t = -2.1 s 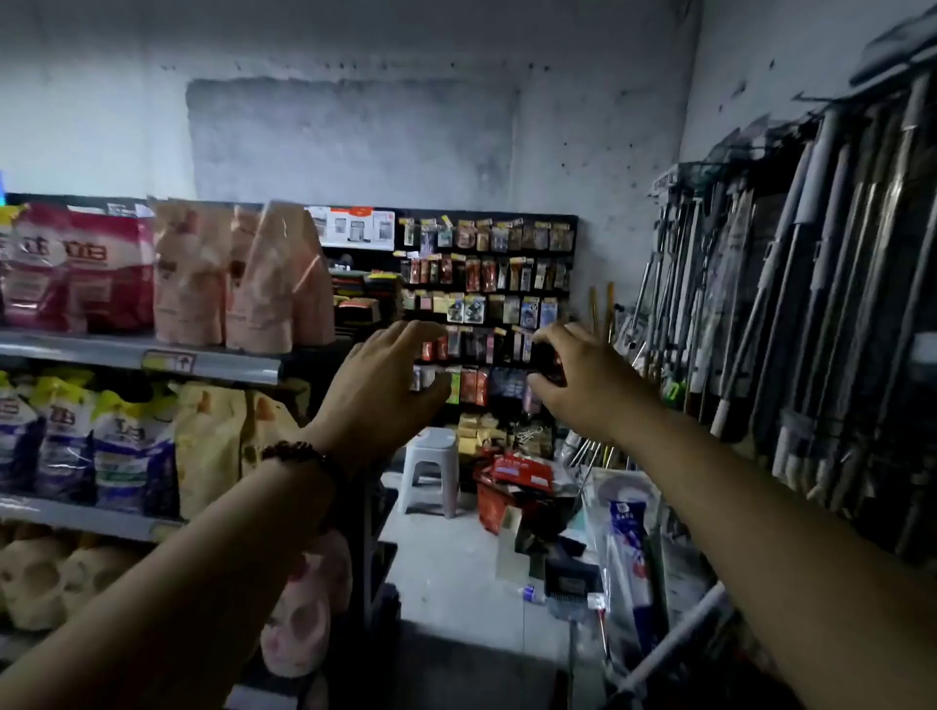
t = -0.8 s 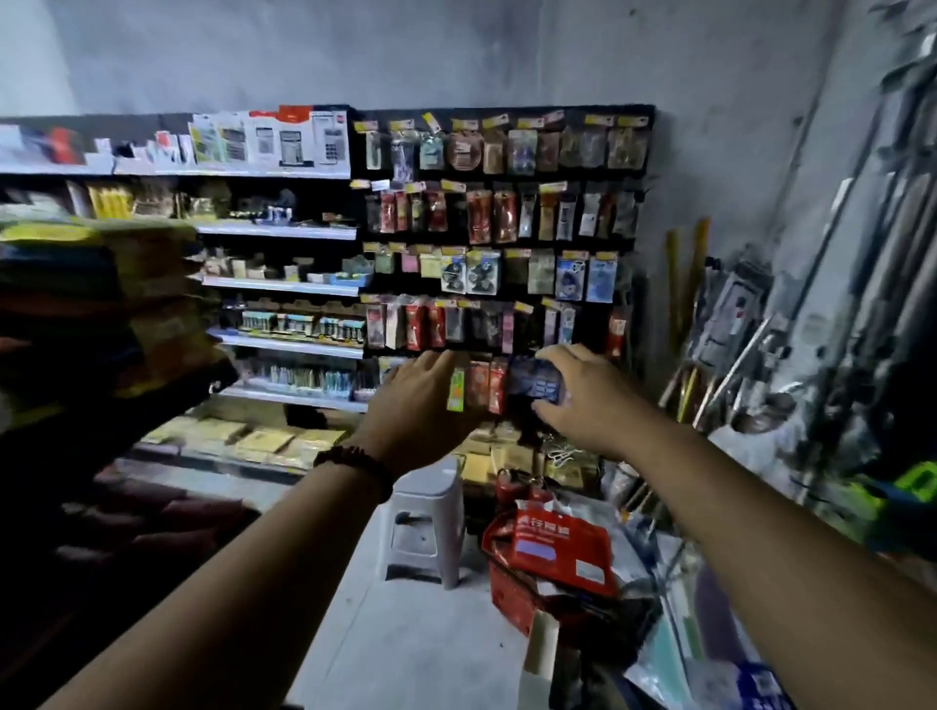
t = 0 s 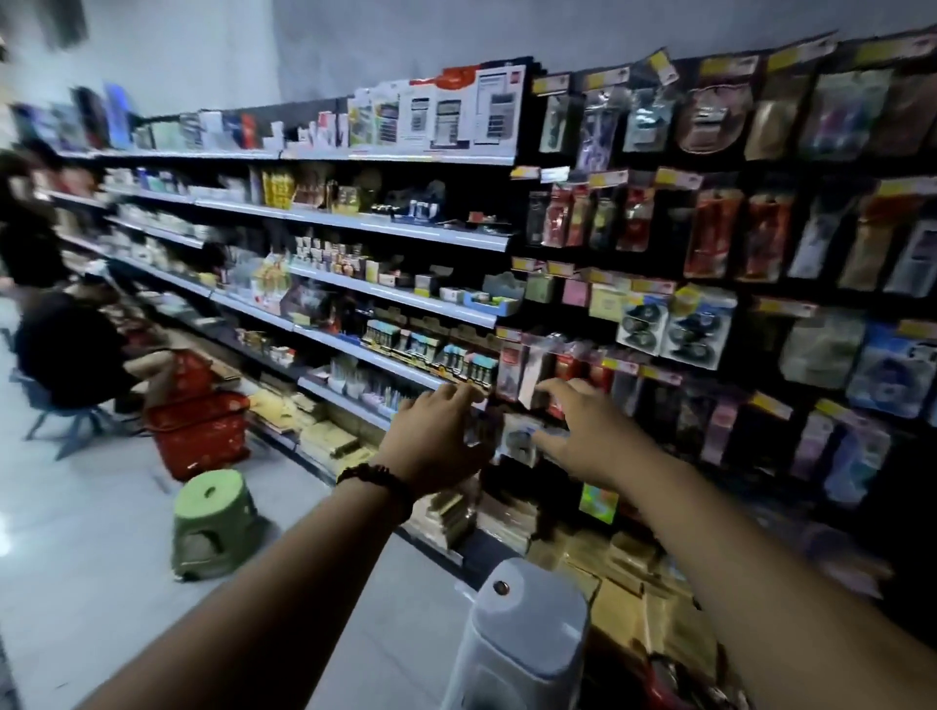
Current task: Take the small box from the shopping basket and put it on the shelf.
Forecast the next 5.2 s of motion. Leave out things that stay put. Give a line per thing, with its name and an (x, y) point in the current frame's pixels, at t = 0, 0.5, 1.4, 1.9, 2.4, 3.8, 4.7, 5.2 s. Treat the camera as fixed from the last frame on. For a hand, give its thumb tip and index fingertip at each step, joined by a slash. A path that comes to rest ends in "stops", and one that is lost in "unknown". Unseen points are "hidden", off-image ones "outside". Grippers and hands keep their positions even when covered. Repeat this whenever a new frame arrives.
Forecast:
left hand: (499, 440)/(483, 401) (327, 355)/(308, 334) (210, 312)/(201, 301) (190, 311)/(188, 303) (152, 326)/(155, 325) (180, 380)/(180, 381) (181, 412)/(176, 408) (186, 438)/(185, 432)
right hand: (529, 427)/(538, 382) (351, 358)/(345, 333) (236, 317)/(234, 305) (222, 317)/(221, 309) (195, 331)/(202, 327) (199, 371)/(204, 369) (198, 401)/(202, 396) (218, 424)/(223, 419)

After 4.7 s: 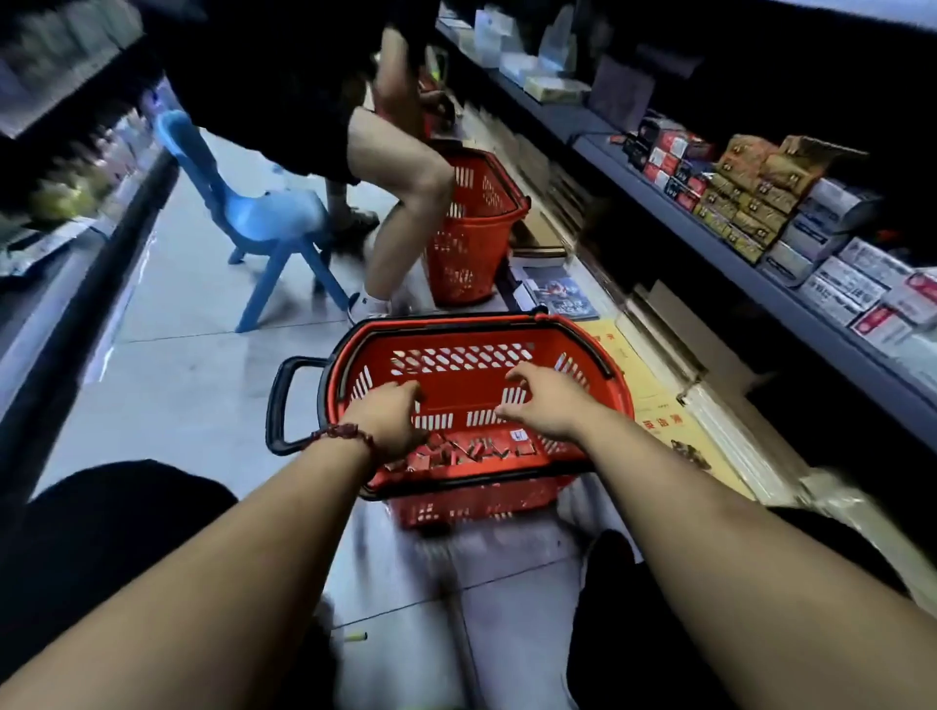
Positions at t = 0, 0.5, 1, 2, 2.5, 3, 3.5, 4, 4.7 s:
handful of small red boxes: (432, 455) (432, 455) (432, 455) (450, 469) (450, 469) (450, 469) (460, 476) (465, 471) (463, 464)
handful of small red boxes: (495, 449) (495, 449) (495, 449) (511, 484) (503, 482) (509, 479) (504, 478) (505, 487) (498, 488)
left hand: (429, 434)/(421, 396) (428, 457)/(432, 417) (438, 497)/(435, 443) (433, 508)/(441, 488) unknown
right hand: (494, 410)/(510, 377) (518, 441)/(528, 408) (517, 496)/(505, 433) (523, 514)/(522, 494) (512, 508)/(508, 502) (510, 503)/(517, 490) (507, 511)/(504, 492) (475, 506)/(489, 501) (466, 510)/(474, 501)

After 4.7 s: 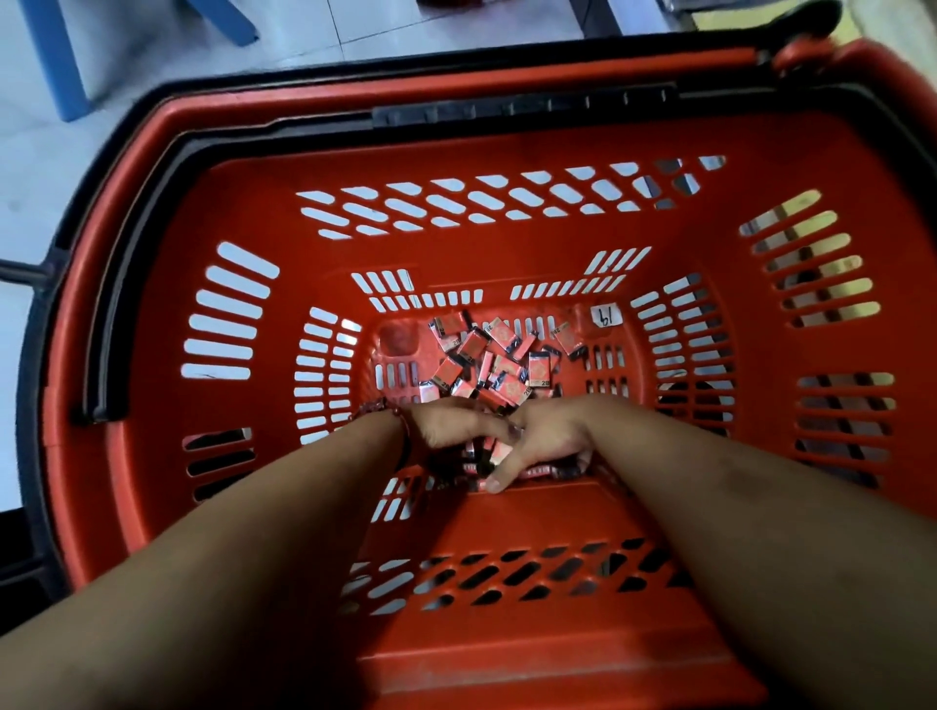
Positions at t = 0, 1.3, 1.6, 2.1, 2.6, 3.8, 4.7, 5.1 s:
handful of small red boxes: (471, 451) (482, 444) (483, 443) (494, 426) (495, 428) (493, 436) (489, 427) (500, 375)
handful of small red boxes: (549, 464) (580, 457) (589, 443) (563, 436) (566, 438) (572, 437) (576, 431) (605, 372)
left hand: (518, 444)/(509, 446) (501, 492)/(503, 457) (467, 486)/(495, 459) (496, 443)/(497, 414) (489, 450)/(503, 417) (495, 466)/(511, 450) (494, 466)/(499, 441) (500, 421)/(503, 391)
right hand: (489, 483)/(505, 426) (559, 473)/(533, 462) (567, 450)/(570, 443) (530, 433)/(548, 407) (548, 439)/(550, 406) (549, 443)/(553, 406) (549, 439)/(547, 392) (577, 385)/(580, 363)

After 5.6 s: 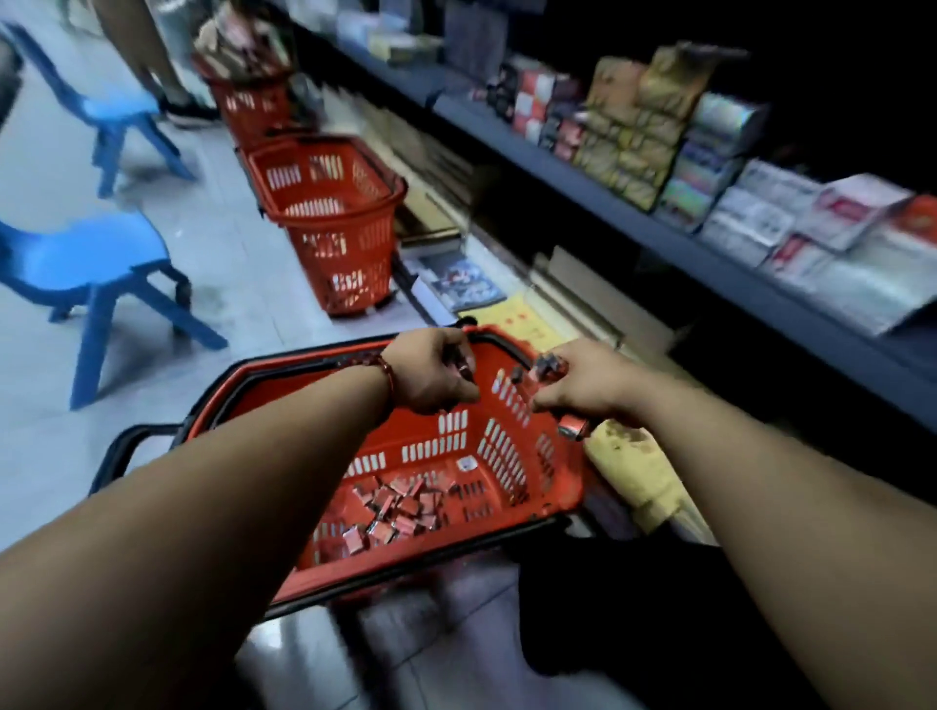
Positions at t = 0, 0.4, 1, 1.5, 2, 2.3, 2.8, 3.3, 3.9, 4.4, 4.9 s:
handful of small red boxes: (460, 366) (740, 313) outside outside outside outside outside hidden hidden hidden hidden
handful of small red boxes: (556, 392) (900, 366) outside outside outside outside outside hidden hidden hidden hidden
handful of small red boxes: hidden hidden hidden hidden hidden hidden hidden (406, 500) (406, 500) (406, 500) (396, 519)
left hand: (468, 395)/(467, 377) (714, 353)/(717, 327) outside outside outside outside (911, 346)/(889, 273) (466, 384)/(455, 317) (364, 491)/(366, 441) (365, 545)/(389, 485) (352, 543)/(374, 503)
right hand: (537, 409)/(539, 398) (789, 381)/(804, 367) outside outside outside outside outside (510, 371)/(512, 316) (413, 490)/(393, 434) (405, 534)/(388, 471) (406, 541)/(389, 496)

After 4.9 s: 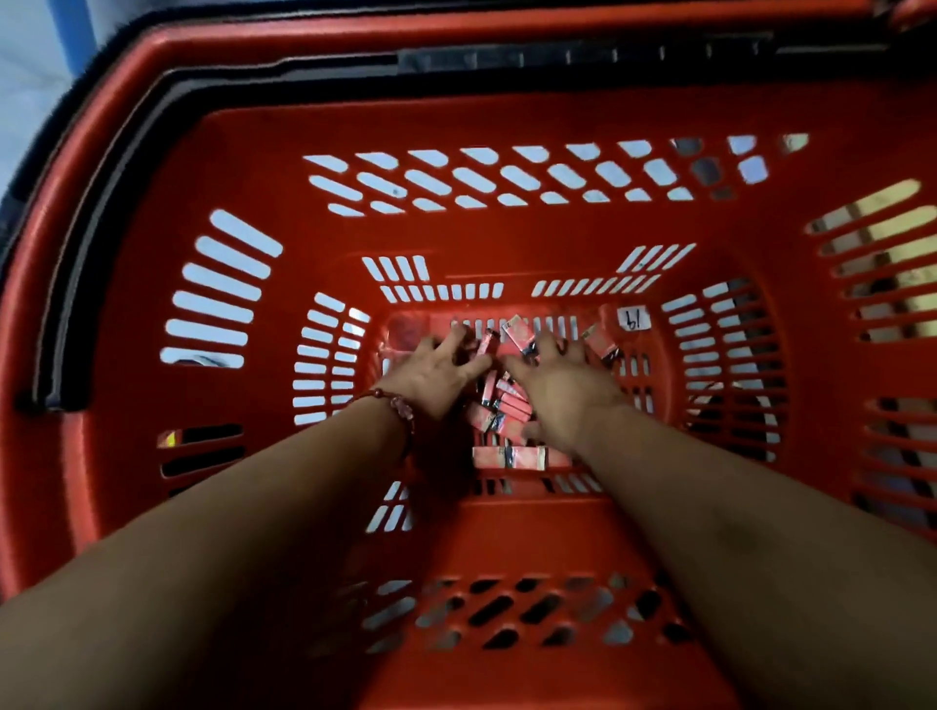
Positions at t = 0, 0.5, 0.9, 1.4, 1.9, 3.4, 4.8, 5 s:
handful of small red boxes: (471, 373) (473, 377) (473, 382) (474, 385) (491, 378) hidden hidden hidden
handful of small red boxes: (515, 401) (518, 413) (518, 413) (528, 392) (536, 363) hidden hidden hidden
left hand: (443, 396)/(482, 346) (494, 383)/(475, 357) (486, 386)/(474, 370) (477, 422)/(476, 381) (492, 393)/(483, 381) unknown
right hand: (524, 432)/(508, 351) (526, 446)/(503, 359) (524, 446)/(506, 373) (510, 410)/(532, 360) (517, 375)/(545, 329) unknown

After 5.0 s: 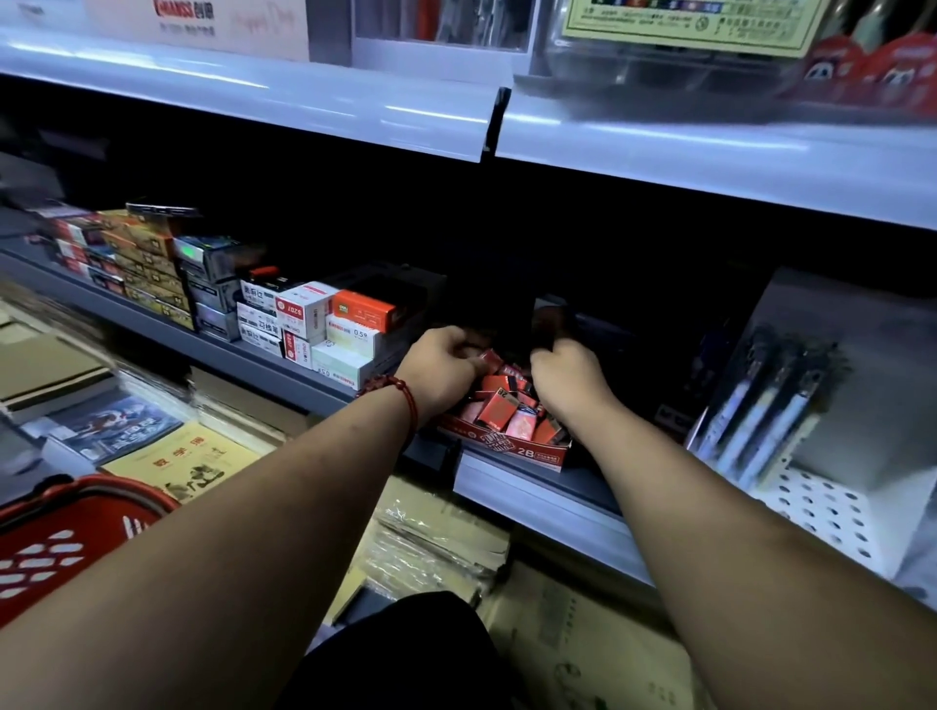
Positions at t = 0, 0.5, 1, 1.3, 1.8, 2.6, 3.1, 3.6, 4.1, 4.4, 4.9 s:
red cardboard display tray: (507, 416) (511, 413) (505, 410) (448, 395) (458, 399) (532, 436) (532, 436) hidden hidden hidden hidden
handful of small red boxes: (485, 372) (487, 391) hidden hidden hidden hidden hidden hidden hidden hidden hidden
small red eraser box: hidden hidden hidden (625, 454) (588, 394) (511, 342) hidden hidden hidden hidden hidden
left hand: (489, 359)/(487, 345) (464, 360)/(465, 351) (440, 393)/(446, 382) (391, 367)/(397, 352) (392, 389)/(400, 357) (371, 392)/(376, 371) (103, 462)/(94, 408) outside outside outside outside
right hand: (540, 351)/(533, 354) (564, 361)/(551, 373) (573, 412)/(561, 390) (509, 410)/(498, 381) (584, 422)/(586, 403) (503, 359)/(497, 334) (151, 439)/(169, 377) outside outside/(67, 674) outside outside

